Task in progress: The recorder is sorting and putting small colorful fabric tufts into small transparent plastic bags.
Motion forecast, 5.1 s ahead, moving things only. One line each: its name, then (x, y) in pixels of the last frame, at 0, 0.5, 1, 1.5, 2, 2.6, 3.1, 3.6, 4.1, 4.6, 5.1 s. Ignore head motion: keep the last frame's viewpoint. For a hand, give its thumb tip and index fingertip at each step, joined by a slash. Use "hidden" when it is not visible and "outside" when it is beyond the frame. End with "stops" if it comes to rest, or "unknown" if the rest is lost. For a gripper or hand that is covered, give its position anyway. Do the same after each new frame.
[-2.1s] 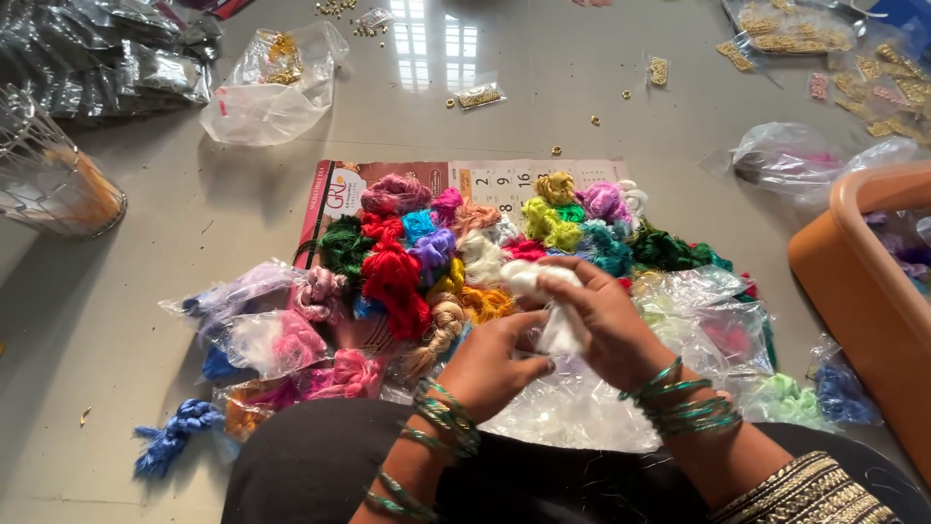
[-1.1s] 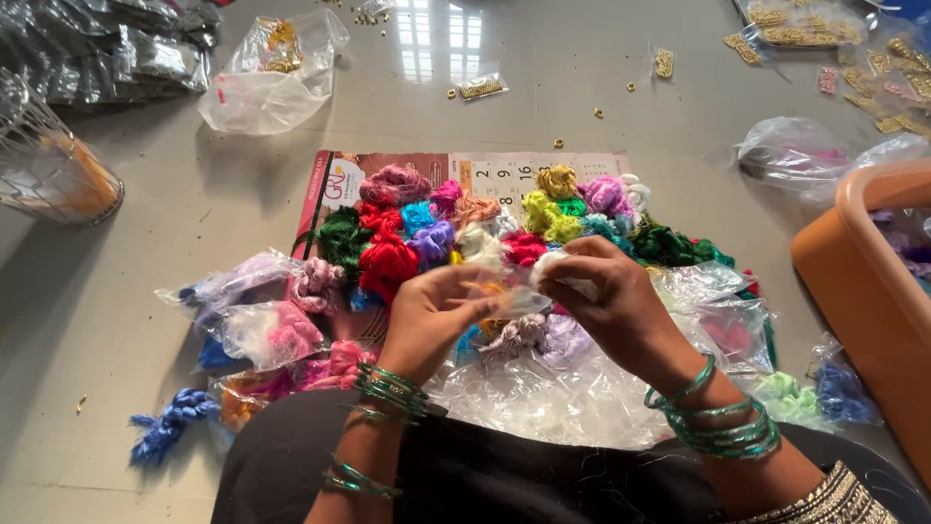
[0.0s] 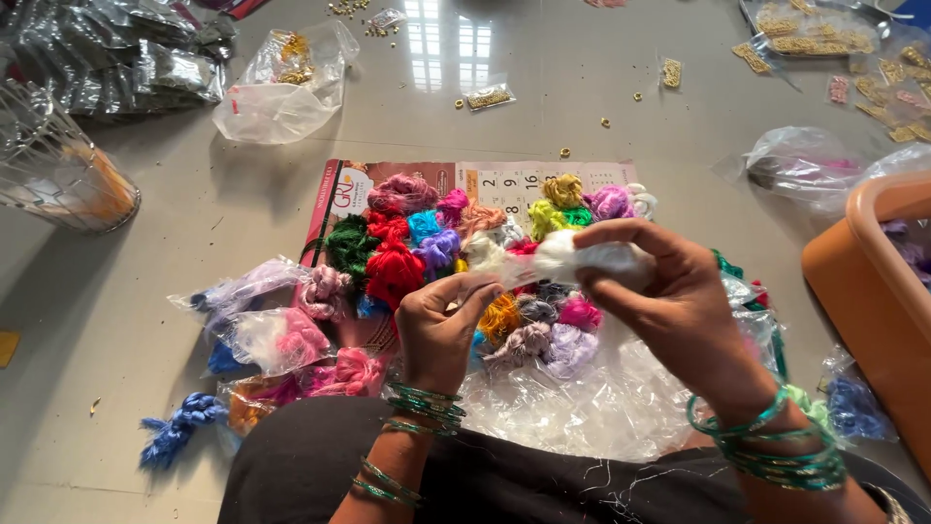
white thread tuft: (589, 261) (604, 240) (593, 266) (591, 261) (569, 270) (594, 257) (607, 245) (597, 251) (582, 265) (560, 280) (546, 298)
small clear plastic bag: (509, 271) (531, 282) (512, 269) (515, 262) (510, 270) (513, 265) (515, 264) (512, 267) (510, 265) (513, 282) (515, 309)
left hand: (495, 287)/(490, 278) (497, 289)/(503, 279) (487, 283)/(487, 267) (494, 291)/(492, 263) (496, 291)/(494, 263) (493, 288)/(491, 264) (496, 289)/(491, 263) (484, 282)/(483, 258) (486, 286)/(483, 258) (506, 298)/(504, 265) (526, 319)/(531, 279)
right hand: (588, 284)/(579, 244) (613, 251)/(610, 213) (602, 276)/(590, 237) (591, 278)/(585, 238) (562, 289)/(564, 250) (580, 263)/(586, 238) (596, 250)/(608, 223) (588, 262)/(595, 229) (567, 275)/(570, 247) (550, 289)/(556, 264) (565, 279)/(543, 252)

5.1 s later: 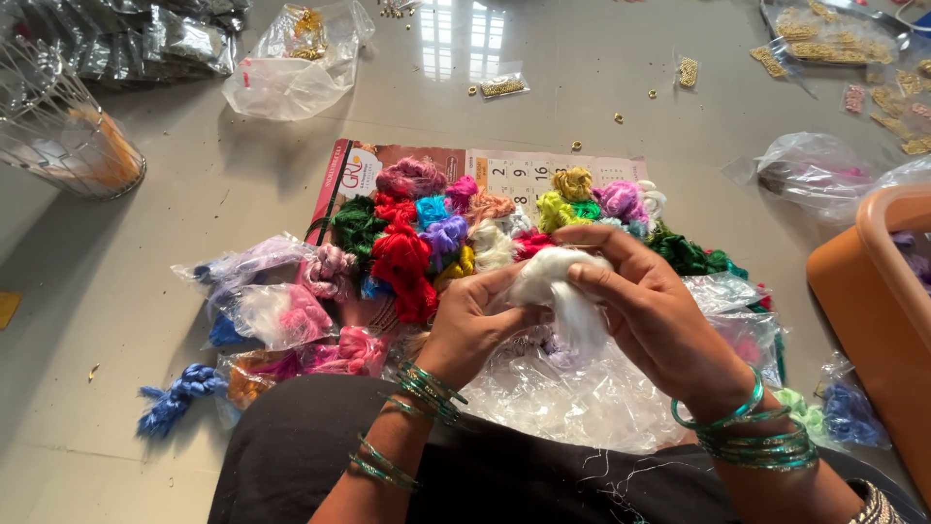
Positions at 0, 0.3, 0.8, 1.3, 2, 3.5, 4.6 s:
white thread tuft: (560, 288) (559, 311) (529, 337) (518, 351) (528, 309) (538, 338) hidden
small clear plastic bag: (527, 298) (540, 319) (526, 332) (518, 342) (528, 309) (538, 330) hidden
left hand: (537, 309)/(543, 269) (543, 317)/(544, 273) (521, 284)/(535, 274) (508, 267)/(530, 262) (526, 344)/(536, 295) (535, 317)/(542, 289) (392, 277)/(392, 255)
right hand: (583, 269)/(561, 241) (566, 326)/(539, 300) (563, 365)/(536, 308) (545, 315)/(512, 313) (523, 347)/(508, 332) (551, 321)/(537, 304) (596, 352)/(597, 335)

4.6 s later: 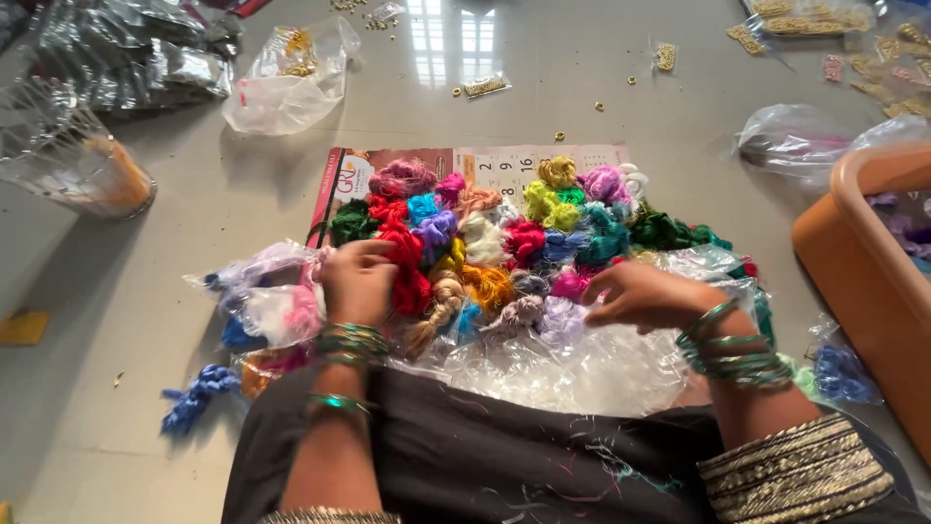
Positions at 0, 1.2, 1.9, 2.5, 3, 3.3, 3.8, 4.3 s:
lime green thread tuft: (550, 207) (550, 207) (550, 207) (550, 207) (550, 207) (543, 197) (561, 177) (555, 248)
small clear plastic bag: hidden (532, 273) (395, 212) (427, 200) (428, 199) (433, 206) (439, 210) (534, 318)
grey-mauve thread tuft: (516, 314) (516, 314) (508, 306) (517, 296) (528, 299) stops
left hand: (388, 266)/(387, 246) (520, 278)/(523, 269) (386, 200)/(388, 194) (416, 213)/(415, 204) (417, 213)/(418, 203) (423, 211)/(422, 202) (432, 227)/(434, 218) (539, 305)/(547, 297)
right hand: (583, 324)/(586, 310) (561, 267)/(550, 271) (529, 316)/(513, 288) (541, 320)/(527, 305) (580, 211)/(573, 208) (539, 214)/(556, 193) (579, 164)/(573, 163) (563, 224)/(547, 211)

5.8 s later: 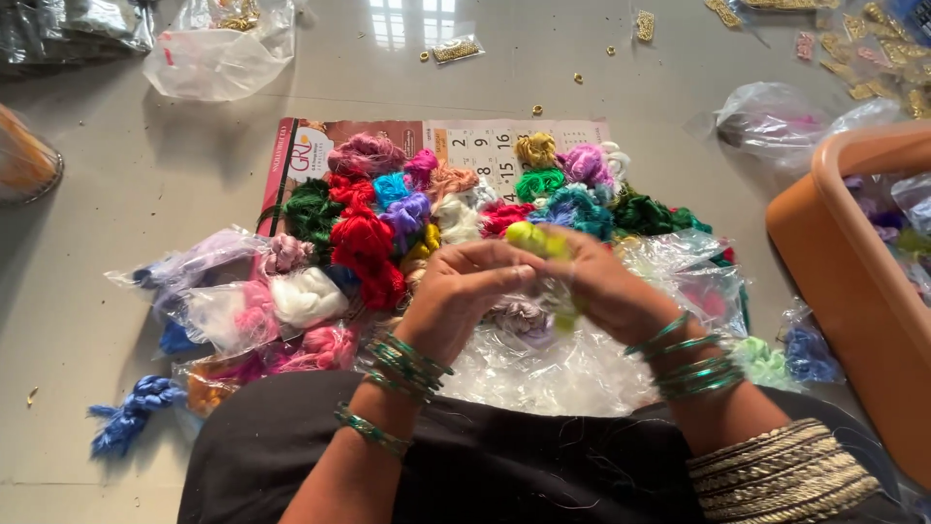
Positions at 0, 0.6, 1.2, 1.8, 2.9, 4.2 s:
lime green thread tuft: (541, 255) (702, 185) (671, 192) (648, 201) (529, 314) (555, 284)
left hand: (522, 275)/(534, 266) (442, 294)/(431, 291) (519, 314)/(528, 311) (677, 403)/(625, 349) (486, 258)/(471, 258) (496, 277)/(496, 236)
right hand: (530, 260)/(511, 241) (676, 183)/(674, 165) (657, 204)/(640, 189) (624, 214)/(623, 208) (528, 335)/(515, 297) (573, 257)/(530, 239)

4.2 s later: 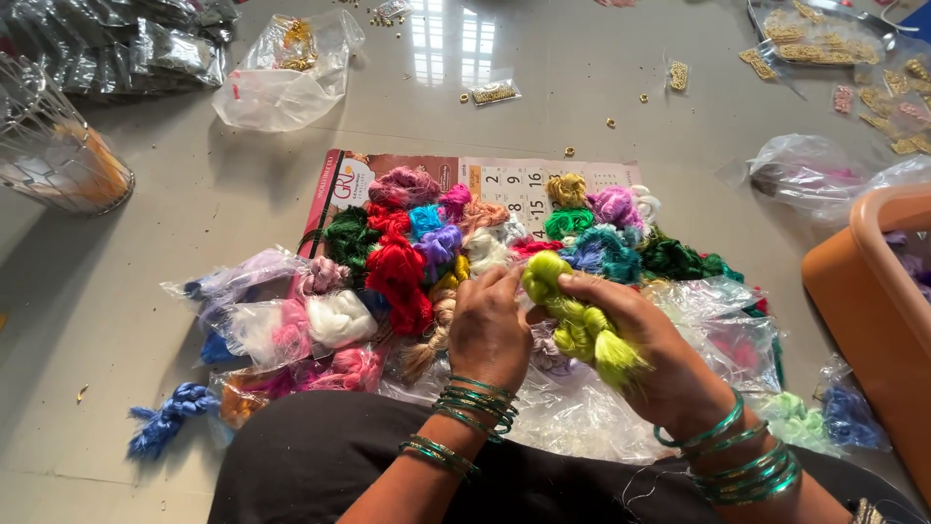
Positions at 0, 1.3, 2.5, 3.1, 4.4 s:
lime green thread tuft: (579, 317) (536, 301) (370, 340) (363, 360) (363, 360)
small clear plastic bag: (532, 313) (536, 319) (364, 341) (363, 362) (363, 362)
left hand: (520, 305)/(521, 266) (524, 310)/(531, 266) (334, 339)/(348, 313) (373, 279)/(381, 271) (472, 382)/(484, 375)
right hand: (598, 293)/(555, 272) (531, 320)/(523, 296) (610, 260)/(582, 257) (629, 321)/(639, 329) (800, 386)/(802, 368)

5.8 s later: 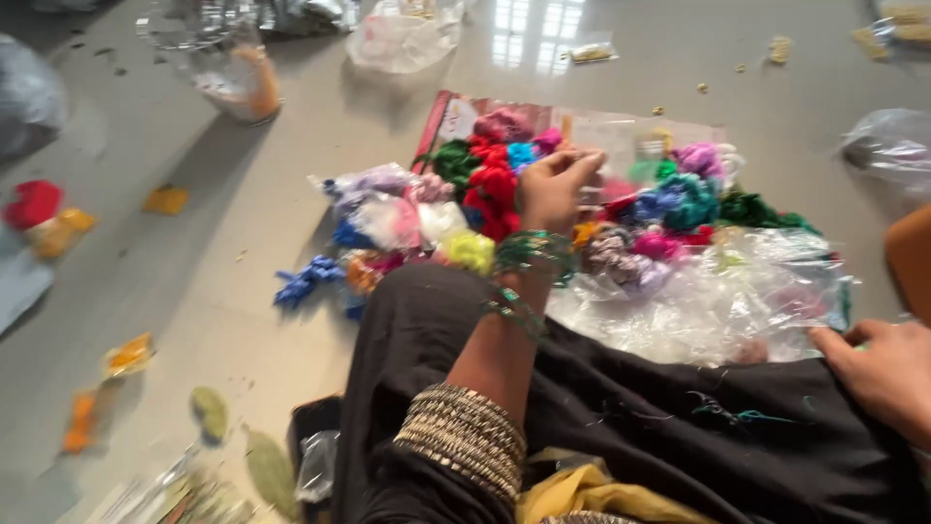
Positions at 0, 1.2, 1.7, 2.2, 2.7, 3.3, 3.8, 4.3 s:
small clear plastic bag: (611, 157) (552, 202) (584, 222) (608, 225) (589, 209) (590, 219) (579, 207) (592, 209)
grey-mauve thread tuft: (614, 258) (673, 214) (625, 289) (652, 279) (721, 349) (698, 313) (629, 253) (616, 244)
left hand: (593, 161)/(594, 163) (554, 197)/(544, 196) (594, 225)/(587, 208) (613, 255)/(620, 193) (601, 213)/(601, 194) (603, 218)/(595, 213) (598, 217)/(596, 213) (610, 217)/(597, 219)
right hand: (813, 335)/(838, 354) (659, 181)/(662, 192) (595, 215)/(586, 221) (623, 203)/(627, 227) (715, 347)/(716, 337) (690, 313)/(691, 304) (633, 224)/(598, 211) (622, 232)/(608, 194)

